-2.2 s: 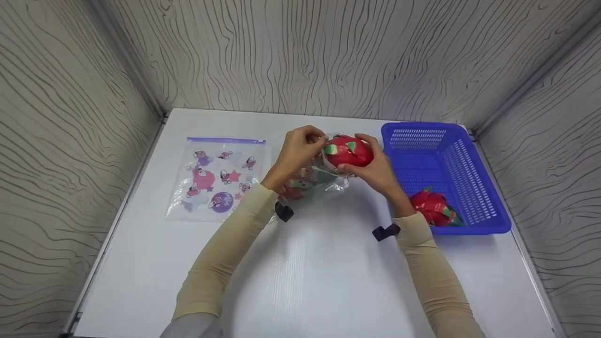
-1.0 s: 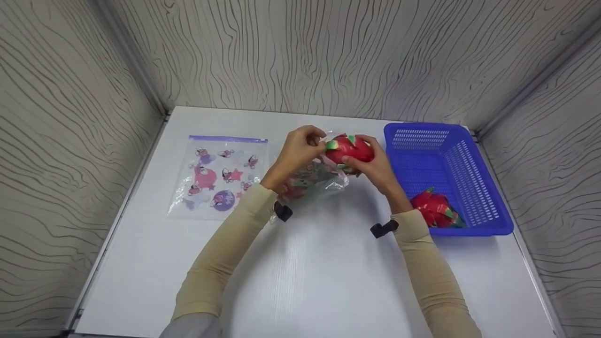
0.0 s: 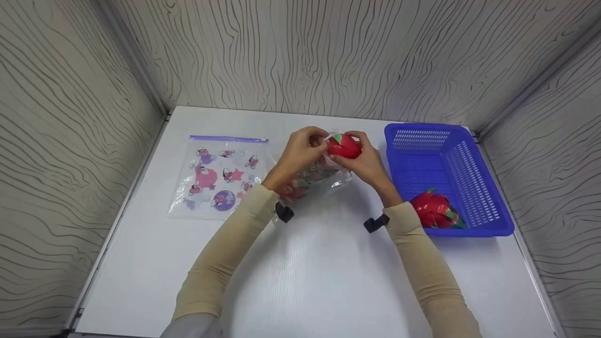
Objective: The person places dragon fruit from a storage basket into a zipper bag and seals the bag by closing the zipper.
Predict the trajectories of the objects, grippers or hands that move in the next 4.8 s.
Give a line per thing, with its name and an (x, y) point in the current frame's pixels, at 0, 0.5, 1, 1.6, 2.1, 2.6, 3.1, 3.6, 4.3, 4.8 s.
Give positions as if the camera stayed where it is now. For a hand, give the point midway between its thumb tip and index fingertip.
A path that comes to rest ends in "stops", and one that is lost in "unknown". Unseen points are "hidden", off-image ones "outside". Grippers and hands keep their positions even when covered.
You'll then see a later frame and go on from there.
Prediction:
clear zipper bag with pink seal: (315, 177) (313, 177) (310, 179) (313, 180) (311, 182) (307, 184) (306, 187) (304, 186) (303, 192) (304, 192)
red dragon fruit with green tips: (343, 149) (339, 149) (337, 151) (339, 152) (337, 153) (333, 156) (330, 159) (321, 161) (318, 166) (318, 167)
red dragon fruit with long green leaves: (299, 188) (297, 189) (295, 192) (297, 194) (295, 197) (293, 199) (293, 201) (289, 202) (286, 211) (287, 212)
right hand: (347, 154) (345, 155) (341, 157) (343, 157) (340, 159) (337, 162) (336, 165) (336, 167) (335, 171) (338, 174)

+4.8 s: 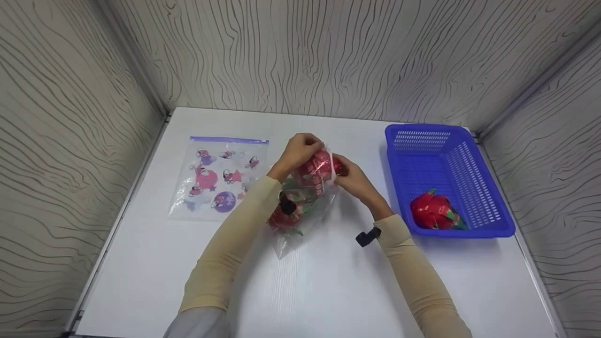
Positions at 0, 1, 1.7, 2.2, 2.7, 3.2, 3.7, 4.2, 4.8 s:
clear zipper bag with pink seal: (304, 193) (303, 196) (302, 197) (301, 198) (308, 192) (313, 186) (318, 173) stops
red dragon fruit with green tips: (318, 168) (318, 172) (317, 173) (315, 171) (311, 165) (313, 160) (317, 155) (317, 157) (315, 159)
red dragon fruit with long green leaves: (287, 213) (286, 215) (285, 216) (286, 219) (301, 218) (307, 207) (314, 187) stops
left hand: (329, 154) (324, 149) (322, 152) (314, 150) (297, 141) (293, 134) (291, 133) (290, 137) (289, 142)
right hand: (339, 175) (345, 180) (341, 196) (346, 192) (357, 184) (368, 178) (373, 169) stops

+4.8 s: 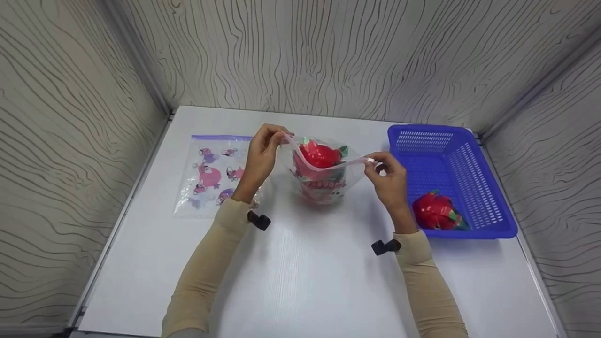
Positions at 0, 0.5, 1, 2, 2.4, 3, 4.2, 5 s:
red dragon fruit with green tips: (317, 159) (309, 164) (301, 167) (303, 169) (305, 171) (303, 171) (301, 176) (303, 177)
red dragon fruit with long green leaves: (321, 186) (324, 186) (323, 185) (329, 187) stops
left hand: (292, 141) (293, 144) (289, 144) (283, 149) (288, 150) (298, 146) (323, 171) (321, 171)

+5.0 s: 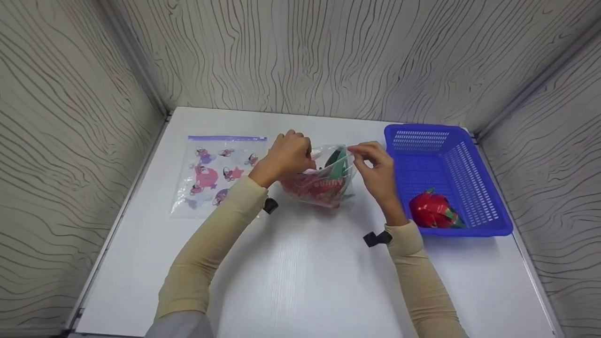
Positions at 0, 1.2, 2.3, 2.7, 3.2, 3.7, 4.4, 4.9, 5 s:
left hand: (318, 170) (323, 168) (309, 171) (308, 165) (305, 154) (301, 178) (289, 159) (285, 156) (284, 156)
right hand: (360, 160) (365, 154) (365, 156) (367, 159) (371, 160) stops

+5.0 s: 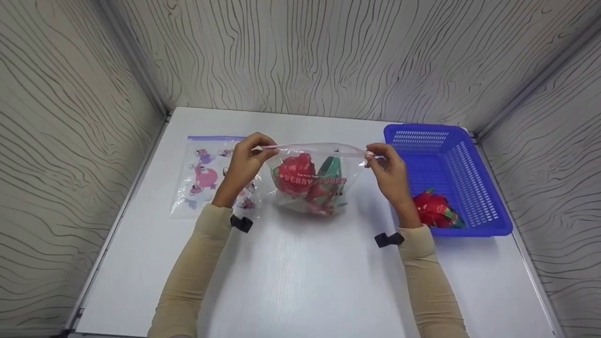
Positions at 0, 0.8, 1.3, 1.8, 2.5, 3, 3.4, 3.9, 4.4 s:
red dragon fruit with green tips: (296, 174) (295, 176) (295, 176) (297, 180) (296, 181) (299, 180) (306, 178) stops
left hand: (284, 156) (285, 156) (281, 154) (281, 158) (309, 134) (356, 139) (370, 141) (373, 153) (373, 155)

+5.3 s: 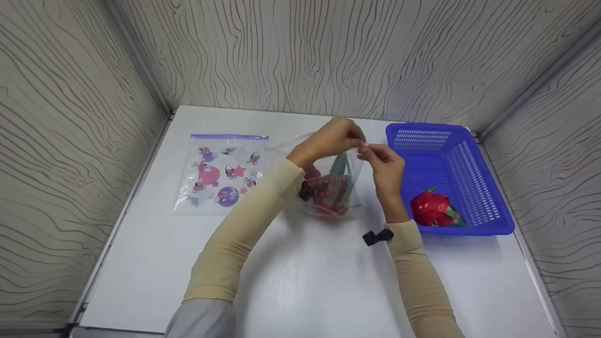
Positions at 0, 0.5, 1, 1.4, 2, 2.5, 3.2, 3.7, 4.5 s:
left hand: (371, 150) (366, 151) (361, 150) (357, 151) (350, 153) (346, 154) (342, 153) (336, 153) (329, 150)
right hand: (371, 155) (373, 155) (374, 156) (374, 156) (376, 157) (378, 157) (380, 158) stops

